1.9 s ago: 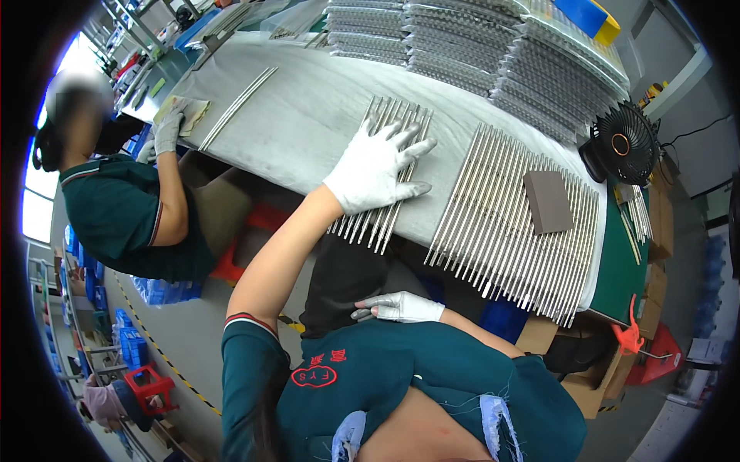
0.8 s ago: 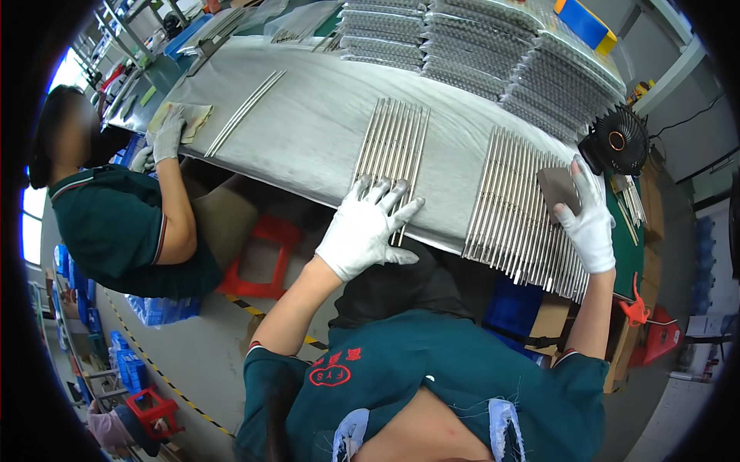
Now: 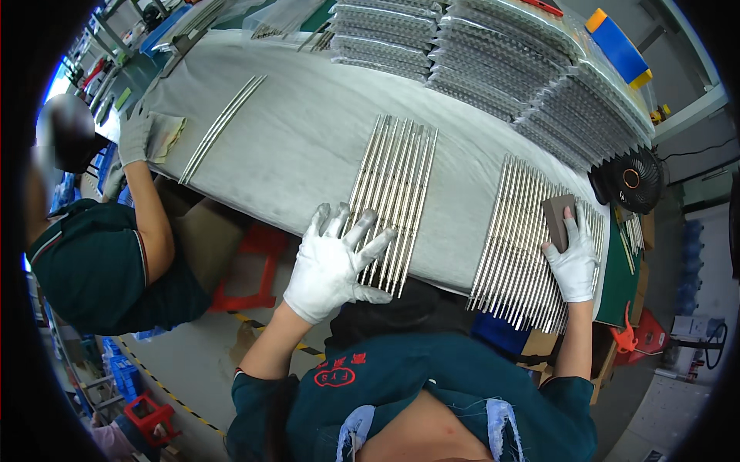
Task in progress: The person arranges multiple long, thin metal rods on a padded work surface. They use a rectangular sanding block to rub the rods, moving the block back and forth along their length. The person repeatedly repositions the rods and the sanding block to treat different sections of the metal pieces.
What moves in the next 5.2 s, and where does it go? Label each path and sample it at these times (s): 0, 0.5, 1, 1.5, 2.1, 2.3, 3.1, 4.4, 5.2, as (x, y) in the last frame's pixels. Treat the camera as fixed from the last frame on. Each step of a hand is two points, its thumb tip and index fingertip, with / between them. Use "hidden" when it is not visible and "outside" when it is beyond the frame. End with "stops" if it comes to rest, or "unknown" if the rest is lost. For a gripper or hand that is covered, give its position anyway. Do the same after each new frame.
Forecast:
left hand: (388, 301)/(389, 228) (410, 317)/(414, 241) (436, 321)/(453, 260) (416, 314)/(426, 252) (421, 324)/(443, 283) (404, 320)/(421, 274) (418, 323)/(437, 280) (430, 323)/(453, 285) (420, 322)/(441, 283)
right hand: (545, 244)/(569, 210) (549, 241)/(569, 210) (480, 194)/(494, 140) unknown

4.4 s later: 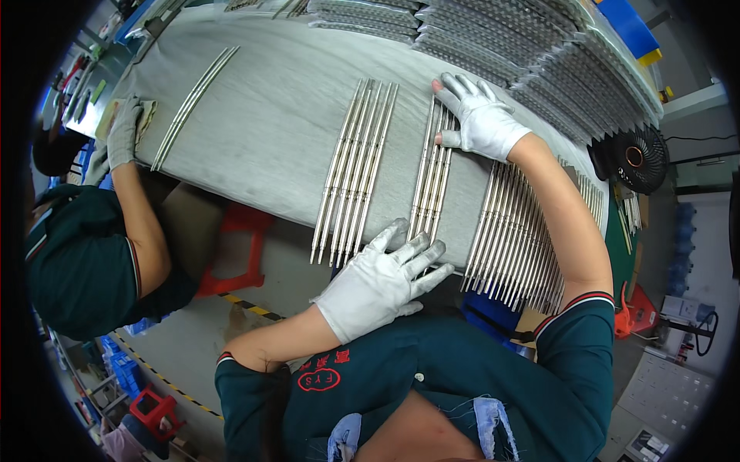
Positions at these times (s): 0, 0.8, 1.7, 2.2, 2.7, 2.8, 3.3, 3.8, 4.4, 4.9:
bunch of long thin metal rods: (387, 172) (382, 172) (390, 174) (392, 176) (391, 177) (393, 175) (389, 175) (404, 177) (406, 176) (410, 176)
left hand: (421, 305)/(445, 264) (411, 304)/(432, 262) (376, 285)/(380, 230) (379, 293)/(388, 241) (380, 293)/(390, 242) (389, 297)/(402, 247) (368, 290)/(375, 239) (386, 299)/(397, 249) (334, 274)/(327, 207) (350, 287)/(348, 219)
right hand: (431, 139)/(433, 83) (413, 134)/(417, 83) (374, 124)/(379, 75) (377, 125)/(381, 76) (380, 124)/(383, 78) (392, 126)/(395, 80) (367, 121)/(371, 76) (407, 127)/(406, 77) (333, 120)/(335, 71) (341, 124)/(343, 74)

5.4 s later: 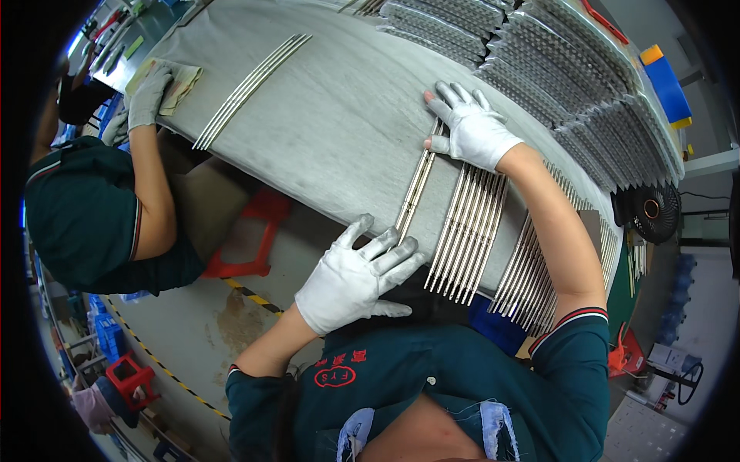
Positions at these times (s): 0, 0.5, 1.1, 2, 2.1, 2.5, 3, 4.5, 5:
bunch of long thin metal rods: (459, 200) (454, 196) (459, 195) (460, 197) (457, 198) (459, 200) (456, 196) (419, 185) (431, 189)
left hand: (405, 312)/(420, 253) (385, 301)/(393, 239) (407, 312)/(421, 253) (413, 317)/(428, 258) (402, 310)/(413, 250) (401, 309)/(414, 249) (452, 321)/(484, 281) (375, 282)/(382, 214) (420, 309)/(446, 260)
right hand: (420, 146)/(427, 94) (399, 137)/(403, 84) (421, 147)/(423, 90) (428, 149)/(435, 94) (415, 144)/(423, 89) (454, 146)/(461, 92) (448, 149)/(448, 105) (383, 105)/(378, 67) (413, 129)/(404, 97)

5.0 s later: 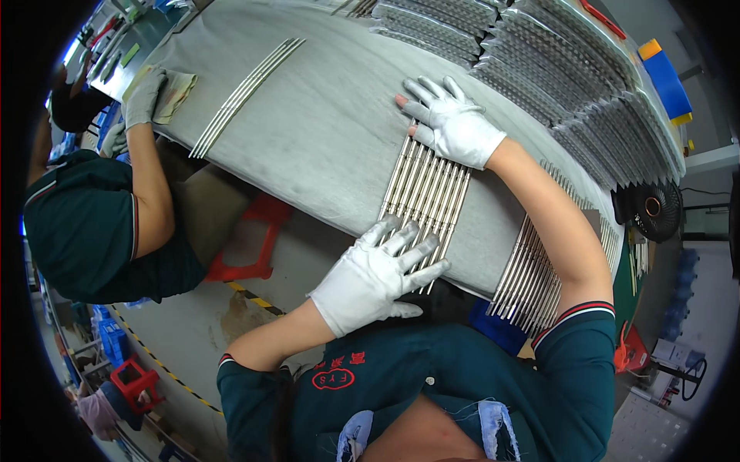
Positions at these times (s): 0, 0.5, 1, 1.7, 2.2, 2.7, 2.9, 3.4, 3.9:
bunch of long thin metal rods: (428, 192) (431, 192) (425, 191) (423, 190) (438, 198) (430, 187) (426, 188) (448, 198) (435, 190)
left hand: (418, 312)/(444, 262) (421, 314)/(451, 280) (415, 313)/(444, 278) (407, 309)/(433, 273) (426, 320)/(457, 288) (410, 323)/(425, 292) (371, 302)/(373, 273) (351, 264)/(359, 279) (367, 276)/(374, 285)
right hand: (409, 131)/(399, 99) (416, 135)/(404, 101) (405, 131)/(396, 100) (401, 129)/(394, 96) (430, 140)/(421, 105) (380, 207)/(360, 164) (362, 235)/(338, 192) (415, 255)/(389, 212) (378, 248)/(354, 201)

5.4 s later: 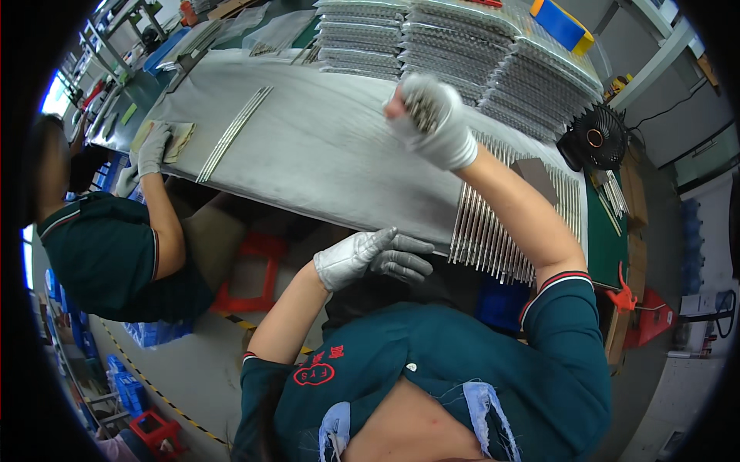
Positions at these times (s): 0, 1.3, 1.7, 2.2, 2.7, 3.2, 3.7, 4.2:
bunch of long thin metal rods: (423, 113) (392, 180) (375, 179) (384, 181) (383, 174) (383, 177) (383, 178) (379, 182)
brown rectangular sanding block: (534, 184) (534, 184) (534, 184) (534, 184) (534, 184) (534, 184) (531, 176) (528, 169)
left hand: (391, 224)/(424, 249) (364, 203)/(414, 222) (383, 223)/(392, 235) (331, 246)/(322, 214) (384, 272)/(386, 208) (401, 282)/(413, 223) (379, 275)/(381, 217) (369, 223)/(353, 175)
right hand: (382, 112)/(391, 106) (387, 110)/(386, 115) (391, 140)/(401, 138) (373, 217)/(353, 185) (377, 67)/(356, 86) (406, 69)/(383, 88) (492, 183)/(491, 128) (534, 202)/(545, 164)

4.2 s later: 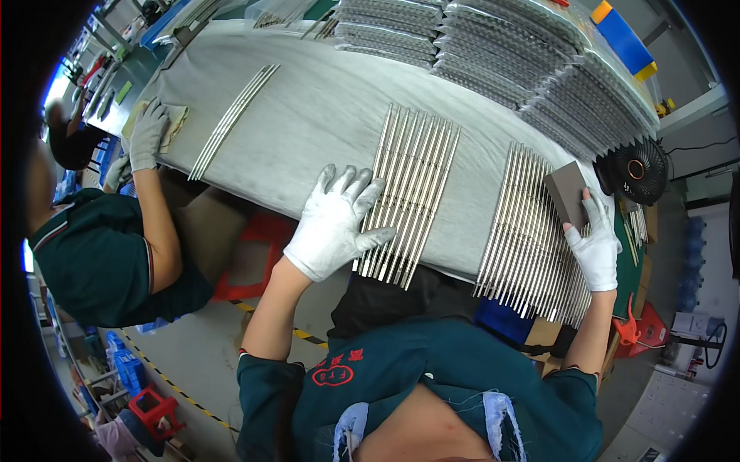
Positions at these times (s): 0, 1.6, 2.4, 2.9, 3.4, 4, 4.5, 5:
brown rectangular sanding block: (569, 195) (429, 154) (439, 149) (393, 160) (434, 163) (406, 178) (417, 177) (453, 187)
left hand: (393, 238)/(377, 179) (396, 292)/(396, 251) (395, 291)/(393, 251) (399, 290)/(396, 250) (401, 295)/(398, 249) (398, 297)/(405, 254) (403, 293)/(400, 250) (399, 288)/(395, 245)
right hand: (567, 229)/(586, 191) (447, 184)/(420, 156) (465, 188)/(440, 158) (431, 194)/(400, 166) (453, 195)/(425, 167) (446, 213)/(415, 184) (449, 213)/(416, 183) (478, 224)/(448, 194)

